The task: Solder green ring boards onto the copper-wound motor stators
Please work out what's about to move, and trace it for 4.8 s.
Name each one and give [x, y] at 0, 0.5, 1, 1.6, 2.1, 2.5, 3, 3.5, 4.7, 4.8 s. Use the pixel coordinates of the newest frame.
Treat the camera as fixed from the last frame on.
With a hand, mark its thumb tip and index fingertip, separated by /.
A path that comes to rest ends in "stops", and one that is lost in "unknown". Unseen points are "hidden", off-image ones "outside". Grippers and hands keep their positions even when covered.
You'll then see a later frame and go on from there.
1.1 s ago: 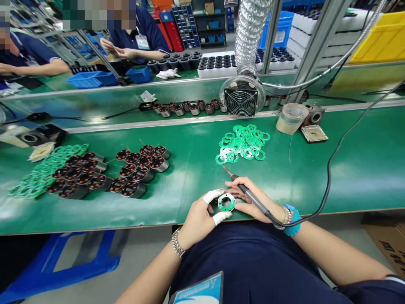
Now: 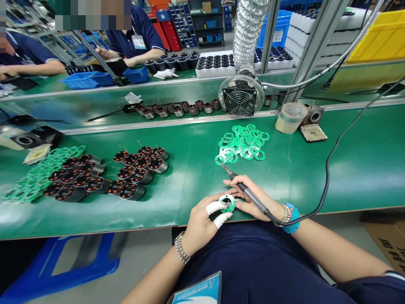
soldering iron: [251, 196] [246, 209] [246, 207] [245, 211] [244, 212] [244, 212] [245, 211] stops
left hand: [229, 214]/[229, 206] [229, 216]/[221, 196] [211, 217]/[219, 211] [214, 212]/[219, 211] [222, 206]/[218, 208] [210, 199]/[211, 194] [216, 201]/[214, 192] [221, 206]/[220, 210] [212, 219]/[219, 211] [213, 216]/[220, 210]
right hand: [235, 206]/[232, 185] [233, 216]/[230, 200] [233, 213]/[228, 200] [233, 215]/[227, 205] stops

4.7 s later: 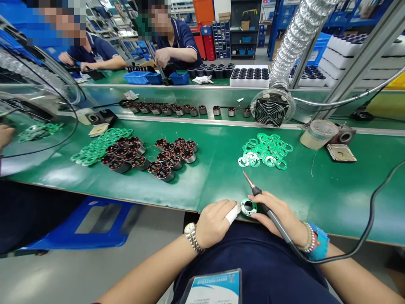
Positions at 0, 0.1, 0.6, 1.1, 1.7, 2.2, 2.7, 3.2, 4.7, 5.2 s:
soldering iron: [268, 211] [268, 211] [268, 210] [266, 215] [277, 206] [264, 169] [261, 168] [264, 168] [263, 204] [268, 206]
motor stator with green ring board: [249, 207] [248, 207] [249, 207] [249, 206] [248, 206] [232, 148] [238, 107] [209, 112] stops
copper-wound motor stator: [189, 156] [189, 156] [189, 156] [189, 156] [189, 156] [189, 156] [189, 154] [188, 152] [231, 200] [238, 204]
left hand: [234, 212]/[241, 207] [235, 210]/[240, 207] [239, 210]/[240, 209] [240, 205]/[241, 209] [245, 221]/[243, 193] [234, 158]/[232, 147] [243, 114]/[234, 109] [196, 159]/[192, 153] [235, 212]/[232, 193] [243, 214]/[244, 197]
right hand: [253, 213]/[250, 202] [254, 214]/[250, 202] [255, 213]/[251, 204] [254, 214]/[250, 207] [260, 208]/[259, 195] [259, 169]/[253, 161] [258, 168]/[251, 161] [256, 167]/[252, 157] [252, 202]/[245, 200] [258, 202]/[252, 198]

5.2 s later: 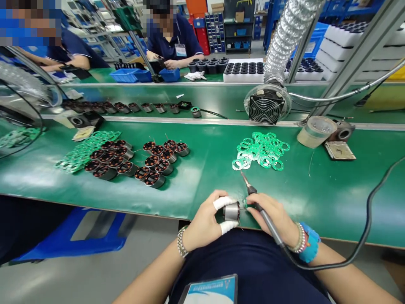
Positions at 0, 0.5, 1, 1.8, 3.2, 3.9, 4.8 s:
soldering iron: [263, 213] [293, 211] [293, 211] [296, 210] [277, 192] [261, 193] [262, 188]
copper-wound motor stator: [231, 211] [231, 204] [231, 204] [231, 204] [236, 202] stops
green ring board: [245, 203] [251, 202] [251, 202] [251, 202] [256, 190] [247, 189] [238, 202]
left hand: [236, 222]/[238, 204] [236, 217]/[237, 196] [236, 215]/[236, 196] [237, 215]/[237, 196] [242, 216]/[238, 191] [241, 215]/[239, 193] [238, 213]/[238, 207]
right hand: [252, 208]/[246, 204] [274, 208]/[268, 205] [272, 208]/[266, 207] [274, 206]/[270, 204] [258, 188]/[262, 178] [244, 196]/[246, 177] [245, 198]/[240, 182]

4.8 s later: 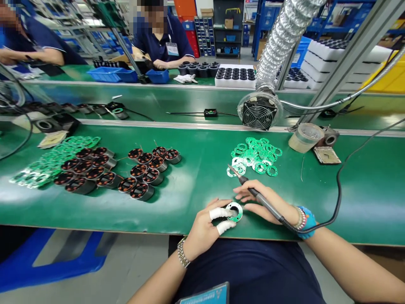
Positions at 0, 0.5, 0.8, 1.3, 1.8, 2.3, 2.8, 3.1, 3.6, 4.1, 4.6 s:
soldering iron: [259, 198] [259, 199] [260, 203] [253, 215] [254, 214] [240, 216] [278, 222] [277, 218] [271, 214] [254, 218] [244, 216]
left hand: [235, 224]/[235, 218] [234, 223]/[234, 217] [233, 224]/[234, 217] [223, 227]/[226, 206] [231, 212]/[228, 212] [228, 210]/[224, 211] [228, 210]/[225, 212] [227, 210]/[225, 211] [228, 209]/[225, 210] [226, 225]/[227, 225] [234, 215]/[231, 218]
right hand: [243, 208]/[237, 192] [242, 206]/[242, 192] [241, 205]/[240, 192] [238, 222]/[235, 208] [238, 218]/[233, 204] [232, 211]/[223, 206] [258, 217]/[248, 214] [256, 215]/[249, 214] [253, 211]/[244, 206] [239, 222]/[235, 206] [232, 211]/[224, 208]

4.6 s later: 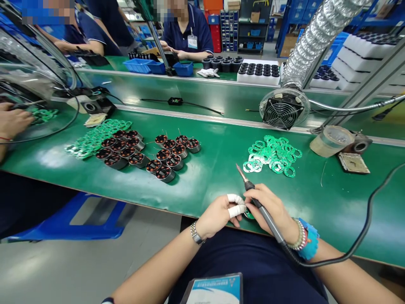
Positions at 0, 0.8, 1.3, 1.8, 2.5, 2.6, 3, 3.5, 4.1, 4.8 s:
soldering iron: [262, 209] [303, 221] [301, 222] [273, 212] [263, 212] [263, 212] [265, 214] [292, 224] [300, 230] [274, 217]
left hand: [250, 208]/[246, 210] [247, 210]/[243, 213] [246, 209]/[242, 212] [245, 219]/[246, 217] [250, 212]/[246, 212] [251, 212]/[247, 212] [251, 213]/[245, 212] [247, 213]/[242, 210] stops
right hand: [249, 203]/[242, 199] [278, 216]/[270, 214] [279, 219]/[271, 215] [259, 213]/[250, 203] [252, 209]/[244, 205] [250, 208]/[243, 203] [253, 207]/[246, 201] [271, 215]/[264, 208] [278, 224]/[266, 220] [255, 216]/[255, 200]

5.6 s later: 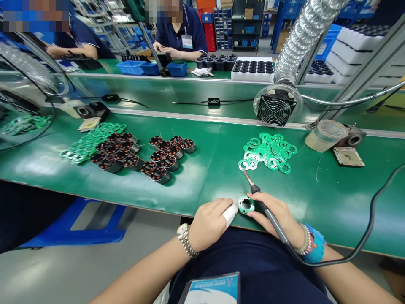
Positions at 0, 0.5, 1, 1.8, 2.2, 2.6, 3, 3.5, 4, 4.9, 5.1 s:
left hand: [231, 214]/[236, 208] [239, 209]/[240, 212] [234, 211]/[237, 211] [231, 204]/[238, 200] [235, 203]/[236, 212] [232, 206]/[234, 205] [237, 202]/[236, 206] [241, 203]/[236, 203] [242, 197]/[242, 192] [236, 204]/[241, 205] [240, 202]/[239, 207]

